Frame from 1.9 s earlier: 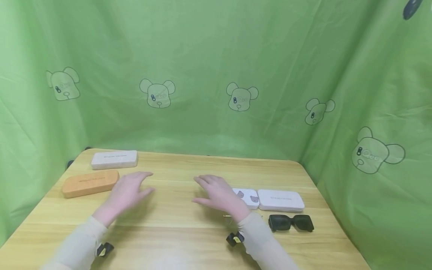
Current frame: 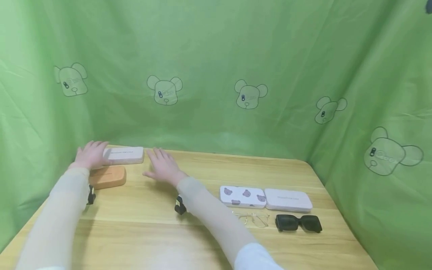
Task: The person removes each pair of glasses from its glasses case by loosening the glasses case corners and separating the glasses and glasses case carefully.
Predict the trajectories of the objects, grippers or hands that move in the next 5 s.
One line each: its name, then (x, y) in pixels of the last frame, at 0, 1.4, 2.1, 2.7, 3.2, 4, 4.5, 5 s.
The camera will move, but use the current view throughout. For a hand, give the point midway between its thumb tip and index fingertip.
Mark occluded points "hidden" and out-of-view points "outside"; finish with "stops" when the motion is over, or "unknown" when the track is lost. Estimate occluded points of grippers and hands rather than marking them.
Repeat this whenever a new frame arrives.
pale pink glasses case: (121, 155) (122, 154) (127, 150) (128, 151) (133, 155) (144, 160) (153, 165) (163, 171)
left hand: (123, 152) (123, 154) (127, 149) (129, 151) (134, 155) (146, 160) (154, 164) (163, 169)
right hand: (157, 160) (154, 161) (156, 155) (158, 153) (162, 154) (175, 160) (182, 164) (191, 170)

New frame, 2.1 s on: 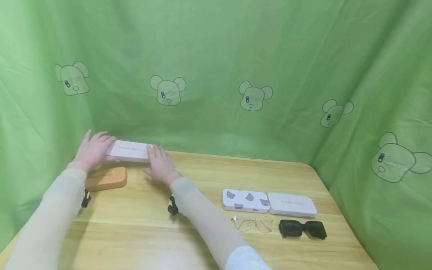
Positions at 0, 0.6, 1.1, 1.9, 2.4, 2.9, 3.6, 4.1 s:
pale pink glasses case: (129, 151) (130, 152) (134, 156) (146, 162) (155, 167) (165, 172) (176, 180) (182, 185)
left hand: (129, 149) (131, 151) (135, 157) (148, 161) (156, 165) (165, 171) (176, 178) (182, 182)
right hand: (157, 157) (160, 154) (164, 156) (177, 162) (185, 166) (193, 172) (203, 180) (208, 184)

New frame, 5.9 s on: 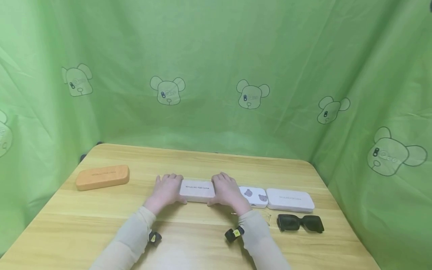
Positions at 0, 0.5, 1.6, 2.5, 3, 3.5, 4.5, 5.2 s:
right hand: (220, 191) (222, 192) (212, 186) (209, 190) (209, 190) (209, 187) (210, 183) (211, 179)

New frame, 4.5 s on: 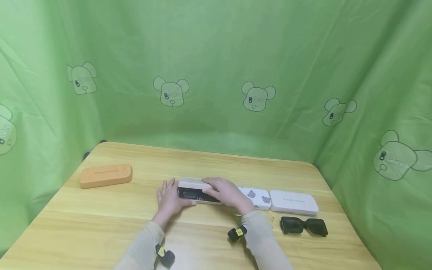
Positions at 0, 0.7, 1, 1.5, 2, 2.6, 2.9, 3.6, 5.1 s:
right hand: (213, 184) (214, 180) (215, 178) (216, 175) (215, 173) (212, 177) (207, 183) (208, 188) (213, 188)

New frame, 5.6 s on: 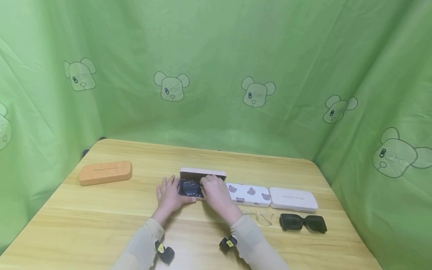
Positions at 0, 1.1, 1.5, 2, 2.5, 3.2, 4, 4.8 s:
black-framed eyeglasses: (201, 185) (206, 188) (208, 197) (208, 208) (209, 211) stops
right hand: (213, 185) (217, 185) (219, 193) (220, 202) (221, 205) (220, 205) (221, 201) (218, 188)

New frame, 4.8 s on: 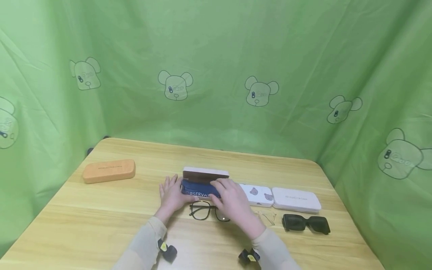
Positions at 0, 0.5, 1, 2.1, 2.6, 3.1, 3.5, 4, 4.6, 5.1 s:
right hand: (221, 187) (221, 174) (218, 168) (217, 164) (217, 168) (216, 173) (215, 180) (214, 184) stops

